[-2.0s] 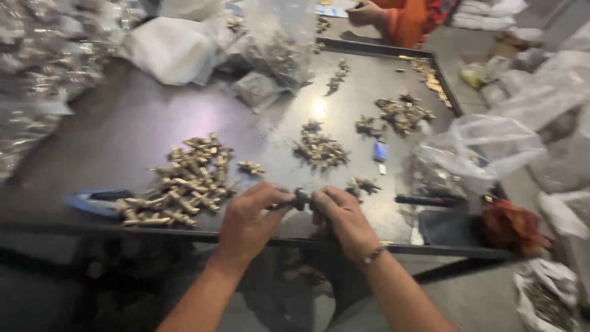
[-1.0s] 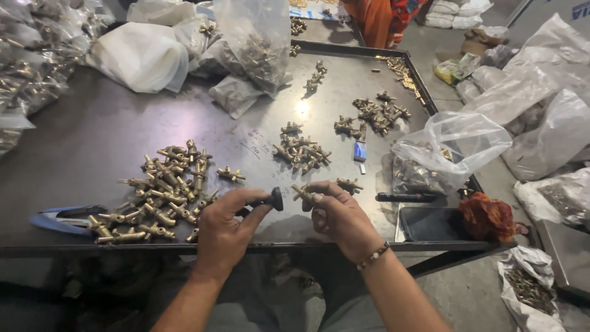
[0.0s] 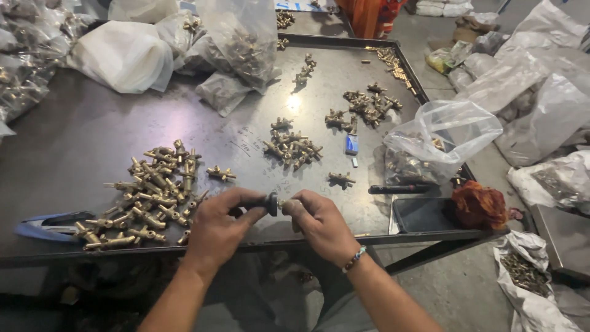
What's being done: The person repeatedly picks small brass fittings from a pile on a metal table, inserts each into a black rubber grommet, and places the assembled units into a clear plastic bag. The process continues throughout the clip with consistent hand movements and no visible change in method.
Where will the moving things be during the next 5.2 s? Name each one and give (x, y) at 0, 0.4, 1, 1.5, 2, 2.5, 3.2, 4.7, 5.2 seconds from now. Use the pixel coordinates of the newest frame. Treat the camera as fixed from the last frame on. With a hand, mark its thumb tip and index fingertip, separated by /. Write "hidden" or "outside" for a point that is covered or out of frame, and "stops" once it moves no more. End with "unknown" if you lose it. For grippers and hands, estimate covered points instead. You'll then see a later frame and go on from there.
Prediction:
black knob-shaped tool: (268, 203) (237, 177) (256, 188) (249, 183) (265, 190) (259, 192) (249, 182) (262, 187) (258, 193)
brass valve fitting: (287, 207) (282, 190) hidden hidden hidden hidden hidden hidden hidden
brass valve fitting: (340, 179) (340, 179) (291, 184) (282, 183) (278, 192) (276, 191) (253, 198) hidden hidden
left hand: (263, 213)/(262, 198) (242, 188)/(232, 179) (253, 197)/(246, 187) (247, 192)/(243, 182) (258, 198)/(253, 186) (254, 200)/(252, 187) (246, 189)/(236, 187) (256, 194)/(252, 182) (246, 191)/(249, 185)
right hand: (290, 205)/(288, 210) (299, 188)/(298, 186) (290, 176)/(292, 178) (286, 182)/(282, 177) (283, 189)/(279, 181) (280, 192)/(275, 186) (301, 173)/(301, 147) (289, 187)/(287, 180) (281, 202)/(279, 191)

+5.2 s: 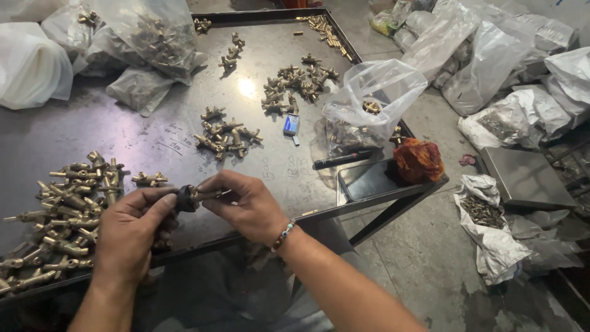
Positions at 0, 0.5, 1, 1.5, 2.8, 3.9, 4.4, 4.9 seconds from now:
black knob-shaped tool: (184, 198) (193, 200) (190, 207) (185, 206) (145, 197) (214, 186) (205, 192) (205, 199)
brass valve fitting: (205, 195) (212, 194) (209, 198) (203, 196) (170, 208) hidden hidden hidden
brass valve fitting: hidden hidden hidden hidden (214, 171) (235, 176) (223, 186) (220, 198)
left hand: (169, 199)/(173, 192) (186, 210)/(180, 198) (180, 209)/(184, 202) (173, 210)/(178, 202) (146, 210)/(135, 194) (210, 199)/(204, 186) (196, 205)/(196, 188) (197, 211)/(196, 198)
right hand: (205, 203)/(201, 192) (212, 191)/(210, 191) (212, 205)/(209, 195) (209, 203)/(207, 194) (218, 172)/(214, 165) (245, 173)/(240, 170) (234, 191)/(227, 184) (229, 203)/(224, 194)

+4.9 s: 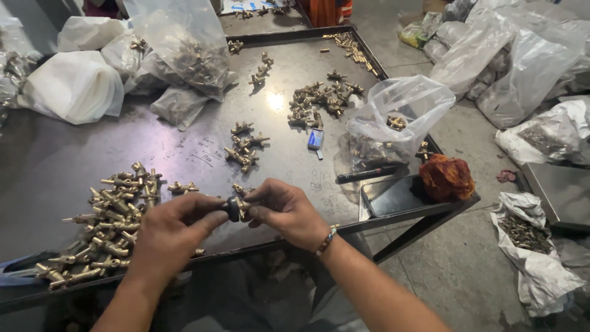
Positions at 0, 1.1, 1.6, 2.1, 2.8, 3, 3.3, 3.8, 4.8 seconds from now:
black knob-shaped tool: (230, 208) (189, 204) (220, 204) (224, 206) (226, 210) (235, 211) (197, 202) (193, 207) (227, 210)
brass valve fitting: (242, 207) (210, 205) (210, 205) (210, 205) (210, 205) (210, 205) (210, 205) (210, 205) hidden
brass valve fitting: hidden (244, 188) (250, 190) (247, 199) (244, 204) (251, 210) (259, 184) hidden hidden
brass valve fitting: hidden hidden hidden hidden hidden hidden hidden (250, 165) (248, 204)
left hand: (222, 219)/(221, 207) (185, 217)/(174, 204) (217, 216)/(210, 203) (219, 217)/(215, 202) (217, 216)/(220, 210) (227, 221)/(224, 209) (196, 216)/(185, 204) (188, 220)/(178, 210) (222, 220)/(219, 207)
right hand: (252, 213)/(248, 203) (236, 185)/(241, 168) (258, 190)/(256, 185) (257, 201)/(251, 194) (248, 214)/(244, 205) (252, 202)/(249, 206) (261, 180)/(255, 184) (253, 169)/(247, 161) (256, 204)/(250, 199)

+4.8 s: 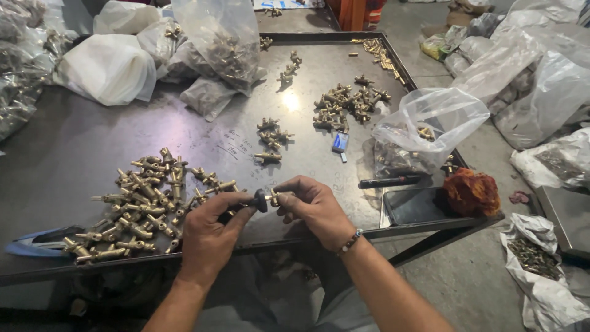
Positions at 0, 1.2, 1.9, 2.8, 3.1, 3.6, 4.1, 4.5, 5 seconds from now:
black knob-shaped tool: (258, 200) (258, 202) (235, 187) (249, 196) (257, 200) (257, 203) (222, 181) (229, 184) (234, 187)
brass valve fitting: (268, 158) (268, 158) (271, 162) (270, 193) (274, 198) (273, 200) (270, 180) hidden hidden
brass valve fitting: hidden hidden hidden hidden hidden hidden hidden (268, 141) (262, 173)
left hand: (252, 210)/(250, 196) (251, 211)/(247, 199) (233, 196)/(223, 188) (246, 204)/(241, 192) (250, 208)/(247, 196) (252, 211)/(248, 201) (223, 193)/(211, 184) (227, 195)/(218, 188) (232, 199)/(223, 189)
right hand: (284, 198)/(277, 192) (275, 190)/(273, 196) (270, 166)/(273, 157) (278, 189)/(273, 193) (274, 197)/(269, 195) (273, 197)/(270, 202) (276, 175)/(272, 178) (261, 145)/(267, 135) (262, 182)/(267, 159)

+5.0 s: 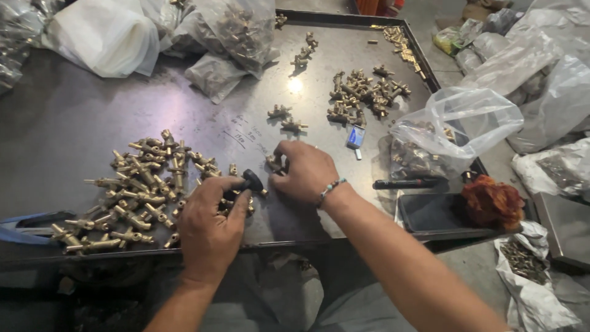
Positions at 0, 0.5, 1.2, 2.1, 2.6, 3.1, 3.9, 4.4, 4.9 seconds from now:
black knob-shaped tool: (250, 181) (254, 183) (266, 192) (263, 198) (274, 199) (240, 177) (252, 184) (256, 188) (265, 195)
brass valve fitting: (276, 165) (281, 157) (286, 187) (282, 197) (290, 196) hidden hidden hidden hidden
brass valve fitting: (294, 125) (294, 125) (294, 125) (294, 125) (294, 125) (294, 125) (285, 156) (278, 178) (284, 193)
left hand: (247, 194)/(237, 183) (248, 196)/(239, 184) (258, 200)/(256, 188) (254, 199)/(257, 192) (264, 210)/(262, 197) (238, 190)/(227, 180) (248, 196)/(240, 187) (250, 200)/(244, 190) (256, 204)/(253, 191)
right hand: (275, 175)/(281, 151) (277, 170)/(283, 164) (290, 184)/(284, 181) (283, 208)/(283, 196) (289, 187)/(287, 196) (286, 128)/(290, 114) (292, 148)/(303, 150) (290, 169)/(283, 171) (292, 189)/(284, 184)

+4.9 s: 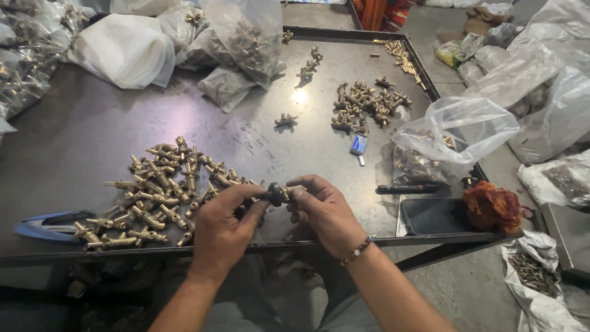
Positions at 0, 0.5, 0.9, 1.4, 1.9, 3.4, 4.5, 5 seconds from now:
black knob-shaped tool: (273, 195) (272, 199) (275, 197) (249, 182) (255, 183) (266, 201) (239, 178) (253, 203)
brass valve fitting: (290, 194) (288, 200) (291, 196) (268, 163) hidden hidden hidden hidden
brass valve fitting: (286, 120) (286, 120) (286, 120) (286, 120) (285, 129) (281, 200) (266, 183) hidden
left hand: (265, 203)/(262, 191) (262, 201)/(263, 189) (267, 206)/(264, 194) (245, 195)/(237, 184) (250, 198)/(244, 184) (258, 200)/(260, 191) (236, 190)/(227, 179) (246, 218)/(243, 206)
right hand: (298, 190)/(291, 186) (292, 207)/(290, 194) (295, 191)/(290, 193) (293, 151)/(291, 147) (284, 128)/(290, 125) (290, 208)/(288, 197) (283, 187)/(277, 167) (333, 95)/(351, 70)

